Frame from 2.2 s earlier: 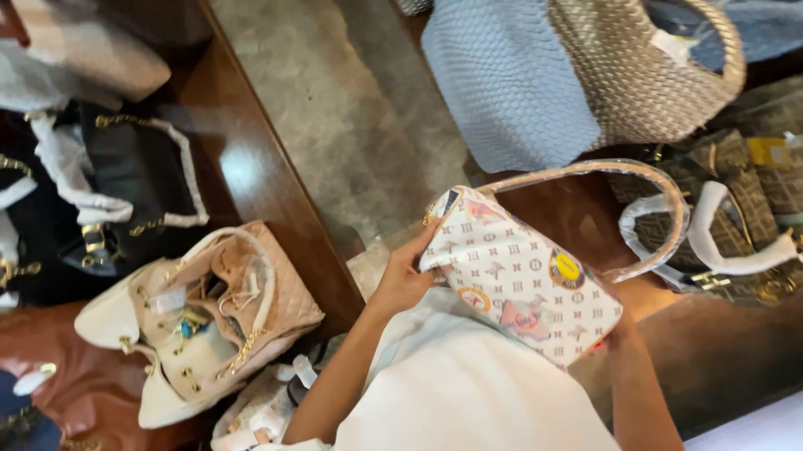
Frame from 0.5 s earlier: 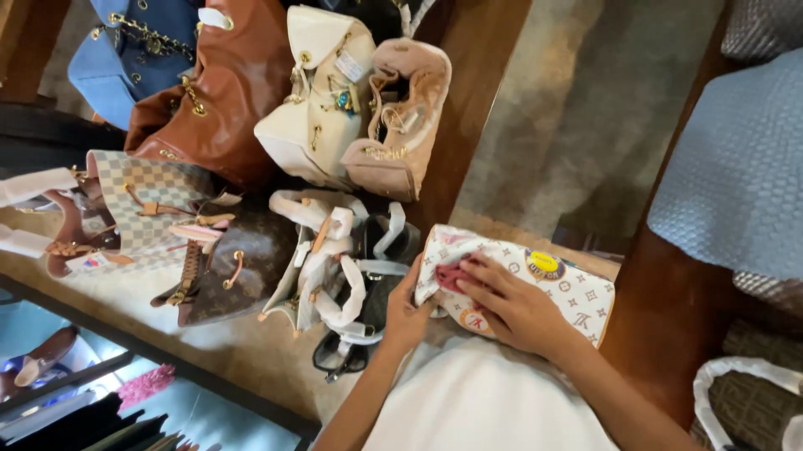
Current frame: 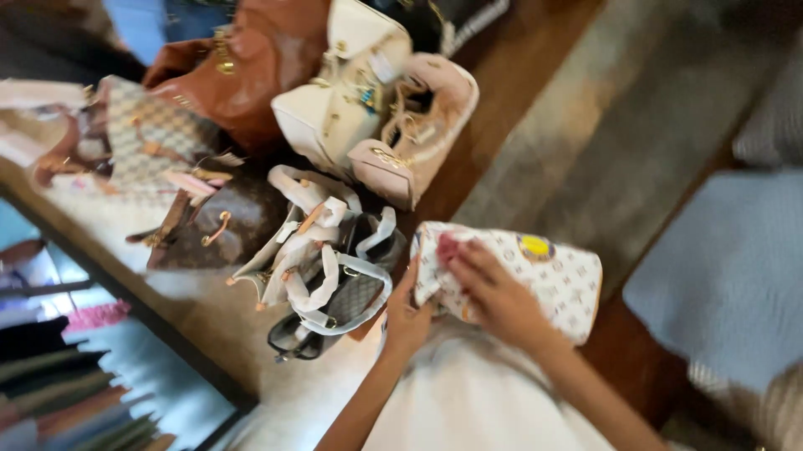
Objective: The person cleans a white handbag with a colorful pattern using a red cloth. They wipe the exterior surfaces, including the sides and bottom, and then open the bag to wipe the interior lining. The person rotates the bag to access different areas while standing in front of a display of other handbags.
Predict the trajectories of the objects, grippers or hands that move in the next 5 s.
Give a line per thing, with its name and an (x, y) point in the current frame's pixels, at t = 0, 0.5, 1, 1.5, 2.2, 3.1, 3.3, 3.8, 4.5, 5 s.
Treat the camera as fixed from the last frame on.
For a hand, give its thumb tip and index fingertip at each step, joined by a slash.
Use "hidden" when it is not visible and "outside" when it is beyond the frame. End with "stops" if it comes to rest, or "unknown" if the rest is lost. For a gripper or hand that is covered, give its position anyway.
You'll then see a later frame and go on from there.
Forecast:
white patterned handbag: (506, 281) (490, 258) (479, 261) (474, 269) (442, 270) (450, 271) (441, 271) (452, 269) (320, 325) (312, 423)
red cloth: (452, 252) (456, 227) (461, 218) (483, 211) (445, 212) (377, 252) (392, 251) (369, 269) (295, 302) outside
left hand: (442, 297)/(418, 257) (428, 276)/(399, 238) (417, 283)/(389, 250) (415, 285)/(387, 254) (385, 297)/(354, 271) (382, 293)/(355, 263) (381, 301)/(351, 271) (403, 302)/(367, 273) (312, 391)/(288, 396) outside
right hand: (466, 287)/(449, 261) (463, 256)/(449, 234) (474, 249)/(459, 227) (498, 241)/(485, 223) (463, 236)/(447, 221) (397, 287)/(371, 273) (418, 277)/(394, 265) (390, 314)/(361, 291) (322, 298)/(298, 311) outside

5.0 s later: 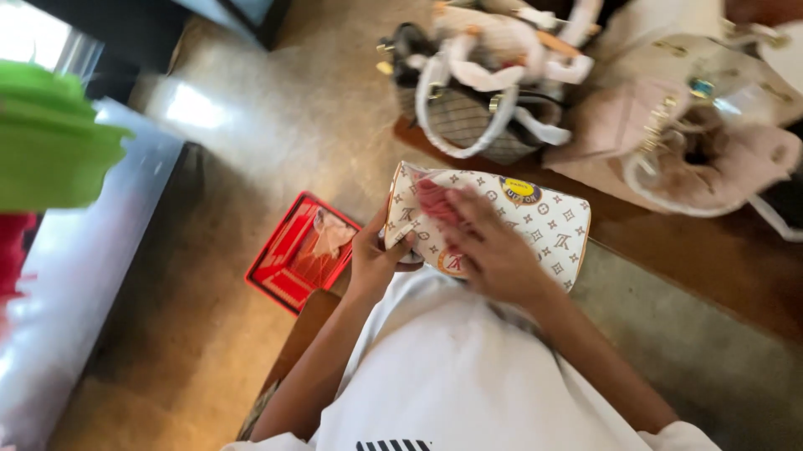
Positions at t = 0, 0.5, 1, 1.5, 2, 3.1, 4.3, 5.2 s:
white patterned handbag: (489, 225) (436, 236) (466, 224) (468, 235) (440, 291) outside (350, 417) (337, 428)
red cloth: (435, 200) (388, 230) (407, 235) (418, 250) (382, 340) (369, 393) outside outside
left hand: (413, 231)/(388, 191) (370, 267)/(338, 237) (412, 264)/(371, 244) (423, 291)/(378, 277) (415, 359)/(371, 352) outside outside outside
right hand: (455, 249)/(434, 221) (413, 269)/(381, 249) (434, 262)/(408, 256) (454, 268)/(425, 267) (420, 357)/(388, 363) (373, 404)/(345, 380) outside (305, 440)/outside

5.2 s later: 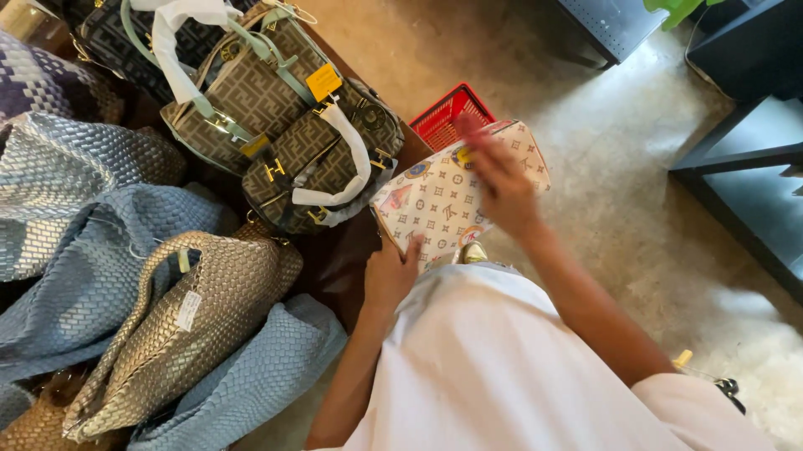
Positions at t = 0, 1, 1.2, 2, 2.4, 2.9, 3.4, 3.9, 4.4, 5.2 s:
white patterned handbag: (459, 192) (442, 189) (439, 189) (450, 193) (451, 203) (447, 203) (451, 197) (448, 201) (452, 177) (425, 224)
red cloth: (473, 134) (377, 215) (423, 204) (548, 146) (437, 176) (464, 172) (387, 222) (537, 168) (520, 162) (441, 195)
left hand: (422, 240)/(399, 248) (372, 231)/(364, 207) (373, 223)/(367, 208) (413, 240)/(406, 260) (414, 244)/(412, 264) (413, 245)/(411, 263) (404, 248)/(385, 237) (394, 241)/(387, 231) (397, 248)/(389, 236) (460, 264)/(369, 229)
right hand: (478, 168)/(470, 151) (400, 246)/(376, 231) (445, 213)/(427, 210) (543, 158)/(553, 127) (448, 193)/(430, 177) (481, 179)/(468, 174) (421, 241)/(394, 235) (537, 172)/(538, 154) (521, 208)/(515, 184) (469, 221)/(454, 195)

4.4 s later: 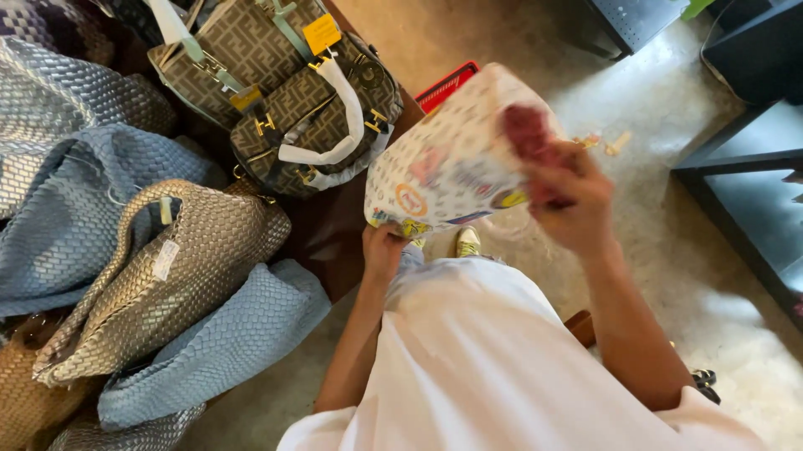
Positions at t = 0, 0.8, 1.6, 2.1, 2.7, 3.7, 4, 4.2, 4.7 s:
white patterned handbag: (458, 157) (429, 198) (439, 197) (437, 195) (444, 199) (445, 196) (434, 194) (434, 191) (440, 193)
red cloth: (531, 144) (447, 169) (441, 147) (455, 129) (444, 158) (384, 181) (424, 142) (402, 147) (399, 222)
left hand: (395, 226)/(388, 213) (460, 243)/(370, 198) (441, 240)/(385, 202) (431, 245)/(382, 207) (429, 244)/(393, 208) (425, 240)/(394, 210) (407, 237)/(385, 209) (408, 234)/(389, 205) (403, 229)/(392, 206)
right hand: (527, 192)/(524, 166) (473, 199)/(461, 171) (439, 187)/(432, 158) (473, 166)/(457, 137) (461, 178)/(444, 159) (403, 219)/(383, 207) (458, 175)/(433, 152) (410, 168)/(383, 141) (452, 230)/(407, 230)

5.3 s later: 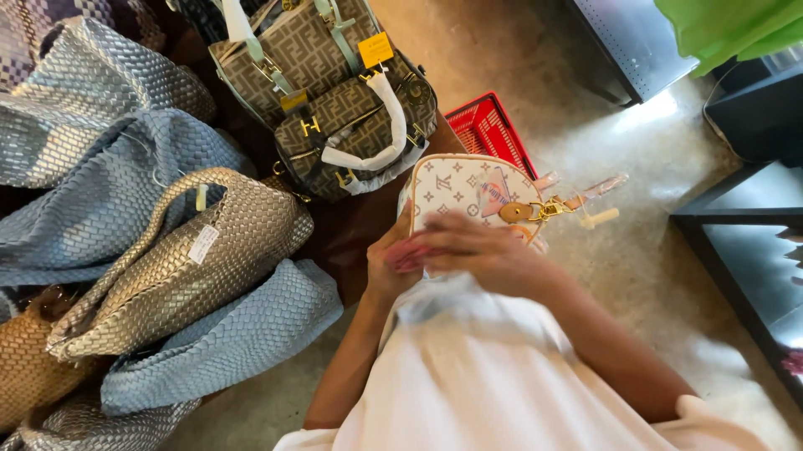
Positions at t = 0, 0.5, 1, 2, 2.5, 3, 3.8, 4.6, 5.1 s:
white patterned handbag: (474, 212) (480, 209) (477, 208) (479, 207) (481, 208) (486, 207) (489, 201) (480, 201) (487, 197)
red cloth: (406, 254) (398, 258) (465, 218) (413, 202) (433, 189) (493, 189) (442, 225) (677, 331) (490, 241)
left hand: (435, 240)/(417, 206) (427, 245)/(420, 209) (439, 241)/(431, 222) (434, 244)/(430, 230) (440, 239)/(433, 221) (448, 241)/(438, 223) (460, 250)/(448, 236) (451, 256)/(435, 236) (452, 251)/(443, 236)
right hand: (455, 247)/(424, 262) (430, 253)/(402, 266) (494, 227)/(462, 232) (442, 215)/(411, 210) (460, 208)/(435, 197) (519, 204)/(491, 194) (470, 232)/(443, 231) (663, 371)/(650, 377) (518, 245)/(472, 219)

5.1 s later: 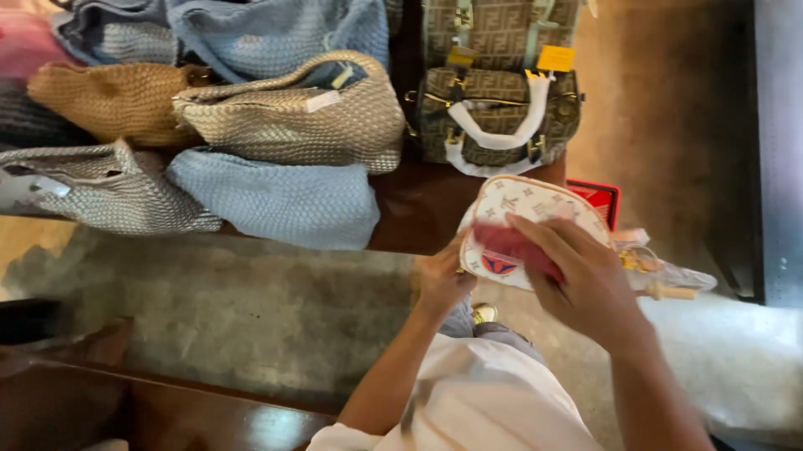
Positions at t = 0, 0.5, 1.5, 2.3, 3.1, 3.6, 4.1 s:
white patterned handbag: (533, 233) (522, 230) (500, 225) (496, 222) (485, 242) (486, 240) (491, 236)
red cloth: (512, 246) (494, 232) (419, 221) (434, 243) (520, 212) (483, 187) (474, 245)
left hand: (473, 259)/(475, 240) (468, 254)/(466, 246) (439, 253)/(446, 250) (439, 254)/(440, 238) (439, 220)/(441, 244) (456, 197)/(443, 210) (465, 189)/(454, 177)
right hand: (533, 267)/(510, 216) (501, 246)/(489, 219) (430, 242)/(417, 226) (465, 263)/(437, 254) (516, 245)/(520, 214) (490, 214)/(476, 195) (491, 257)/(467, 246)

